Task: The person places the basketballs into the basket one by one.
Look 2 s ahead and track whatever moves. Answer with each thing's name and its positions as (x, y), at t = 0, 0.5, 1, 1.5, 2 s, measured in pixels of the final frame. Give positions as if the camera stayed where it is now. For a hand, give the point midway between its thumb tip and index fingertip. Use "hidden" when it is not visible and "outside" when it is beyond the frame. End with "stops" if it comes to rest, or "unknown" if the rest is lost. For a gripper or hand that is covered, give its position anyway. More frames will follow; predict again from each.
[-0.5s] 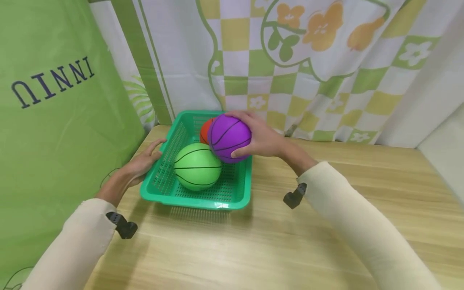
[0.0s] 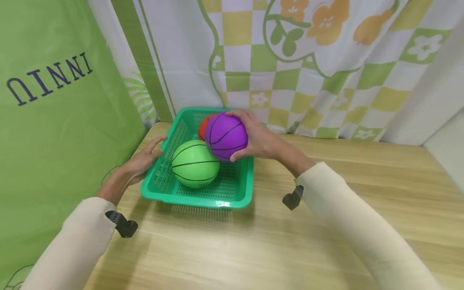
purple basketball: (226, 137) (226, 141) (226, 145) stops
right hand: (232, 137) (236, 137) (243, 143) (246, 145) (245, 140)

